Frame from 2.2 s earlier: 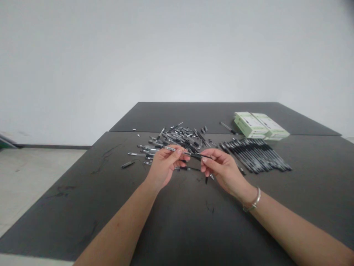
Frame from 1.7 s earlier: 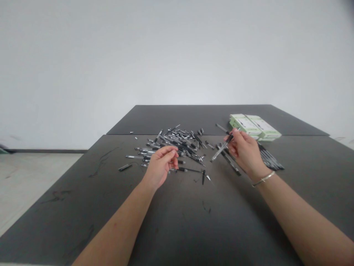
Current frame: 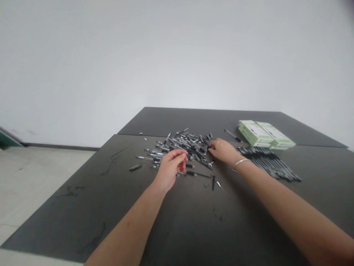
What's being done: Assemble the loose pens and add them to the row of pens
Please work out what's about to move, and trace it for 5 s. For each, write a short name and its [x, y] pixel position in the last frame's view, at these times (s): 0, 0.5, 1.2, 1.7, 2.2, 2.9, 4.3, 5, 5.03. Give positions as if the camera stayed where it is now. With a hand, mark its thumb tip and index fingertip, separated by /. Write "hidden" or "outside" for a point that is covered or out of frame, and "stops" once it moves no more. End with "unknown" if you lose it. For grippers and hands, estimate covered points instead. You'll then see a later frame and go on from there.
clear pen barrel with black grip: hidden hidden hidden [185, 160] [190, 164] [198, 156] [205, 158] [190, 163] [191, 163]
thin black ink refill: hidden [207, 151] [207, 162] [203, 169] [204, 168] [213, 159] [223, 182] [213, 161] [213, 161]
left hand: [187, 155]/[187, 154] [188, 155]/[188, 154] [184, 158]/[185, 154] [187, 163]/[190, 157] [195, 166]/[193, 162] [194, 162]/[192, 164] [209, 171]/[210, 179] [196, 159]/[198, 161] [196, 158]/[198, 161]
right hand: [211, 149]/[212, 149] [213, 156]/[214, 156] [214, 167]/[215, 170] [213, 175]/[213, 177] [213, 173]/[214, 175] [219, 158]/[219, 158] [218, 162]/[214, 163] [226, 159]/[228, 161] [225, 159]/[227, 161]

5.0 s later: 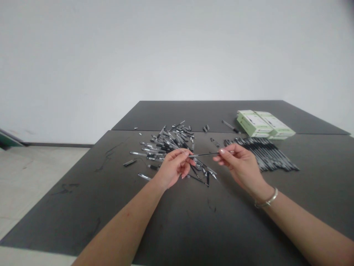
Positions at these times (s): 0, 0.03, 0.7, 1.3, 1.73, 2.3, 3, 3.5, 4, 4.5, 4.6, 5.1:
clear pen barrel with black grip: [184, 157] [184, 157] [191, 151] [191, 152] [191, 152] [196, 159] [181, 150] [180, 149] [182, 150] [186, 153] [186, 154] [188, 155]
thin black ink refill: [207, 154] [207, 154] [207, 157] [206, 159] [206, 161] [207, 166] [200, 154] hidden hidden hidden hidden hidden
silver pen tip cone: hidden hidden hidden hidden hidden hidden hidden [204, 172] [204, 169] [209, 160] stops
left hand: [189, 152]/[192, 155] [189, 152]/[191, 154] [184, 149]/[186, 150] [181, 148]/[185, 148] [181, 148]/[185, 148] [193, 158]/[196, 157] [183, 148]/[187, 150] [181, 148]/[186, 150] [185, 149]/[190, 151] [190, 154]/[194, 155] [190, 155]/[194, 155] [194, 158]/[198, 156]
right hand: [220, 152]/[222, 153] [219, 152]/[222, 154] [215, 162]/[213, 166] [214, 163]/[213, 169] [213, 166]/[213, 172] [210, 168]/[208, 170] [212, 162]/[208, 162] [207, 171]/[201, 171] [206, 167]/[204, 168] [209, 165]/[206, 160] stops

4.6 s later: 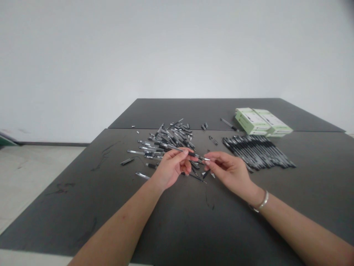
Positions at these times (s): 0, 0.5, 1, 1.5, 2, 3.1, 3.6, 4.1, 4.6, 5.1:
clear pen barrel with black grip: [185, 151] [187, 153] stops
left hand: [189, 153]/[193, 153] [193, 156]/[197, 154] [195, 159]/[200, 156] [196, 159]/[200, 157] [196, 160]/[200, 158] stops
right hand: [207, 164]/[204, 159] [207, 165]/[204, 159] [207, 163]/[204, 162] [205, 164]/[202, 164] [206, 165]/[202, 164] [205, 164]/[204, 170] [205, 163]/[206, 178] [203, 167]/[201, 175] stops

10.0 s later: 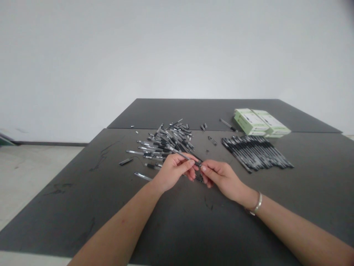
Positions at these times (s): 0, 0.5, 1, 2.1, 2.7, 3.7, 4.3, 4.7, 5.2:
clear pen barrel with black grip: [187, 158] [186, 157] [183, 153] [182, 152] [181, 152] [183, 152] [185, 154] [187, 157] [187, 158]
silver pen tip cone: [201, 166] [200, 166] [201, 164] [197, 157] [197, 158] [198, 160] [199, 163] hidden hidden
clear and black pen cap: [213, 141] [213, 141] [211, 139] [207, 154] [205, 158] [207, 165] [205, 166] stops
left hand: [195, 162]/[198, 162] [195, 162]/[198, 162] [190, 154]/[191, 156] [185, 149]/[189, 153] [185, 150]/[190, 153] [186, 151]/[190, 154] [187, 152]/[192, 156] [191, 155]/[195, 159] [193, 158]/[198, 161]
right hand: [201, 167]/[203, 179] [200, 166]/[204, 179] [213, 142]/[212, 142] [211, 153]/[212, 152] [209, 160]/[209, 156] [204, 166]/[206, 166] [202, 169]/[203, 171] [201, 171]/[200, 168] [200, 170]/[202, 167]

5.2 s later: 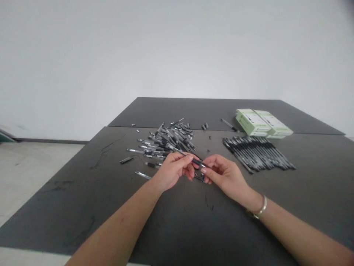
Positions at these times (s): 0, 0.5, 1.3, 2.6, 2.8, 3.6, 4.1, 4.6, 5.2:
clear pen barrel with black grip: [189, 157] [191, 159] [196, 154] [225, 152] [225, 152] hidden hidden hidden hidden
clear and black pen cap: [206, 167] [206, 168] [215, 158] hidden hidden hidden hidden hidden hidden
thin black ink refill: hidden hidden hidden hidden hidden [187, 152] [189, 151] [193, 153] [196, 158]
left hand: [195, 157]/[200, 161] [197, 160]/[201, 163] [188, 151]/[187, 151] [180, 147]/[181, 146] [179, 146]/[179, 145] [177, 146]/[177, 145] [177, 146]/[178, 145] [169, 141]/[170, 140] [161, 158]/[166, 157]
right hand: [202, 170]/[203, 167] [201, 169]/[204, 168] [209, 161]/[206, 156] [224, 152]/[225, 152] [225, 152]/[225, 150] [191, 155]/[193, 156] [193, 156]/[196, 159] [199, 156]/[200, 158] [207, 166]/[206, 169]

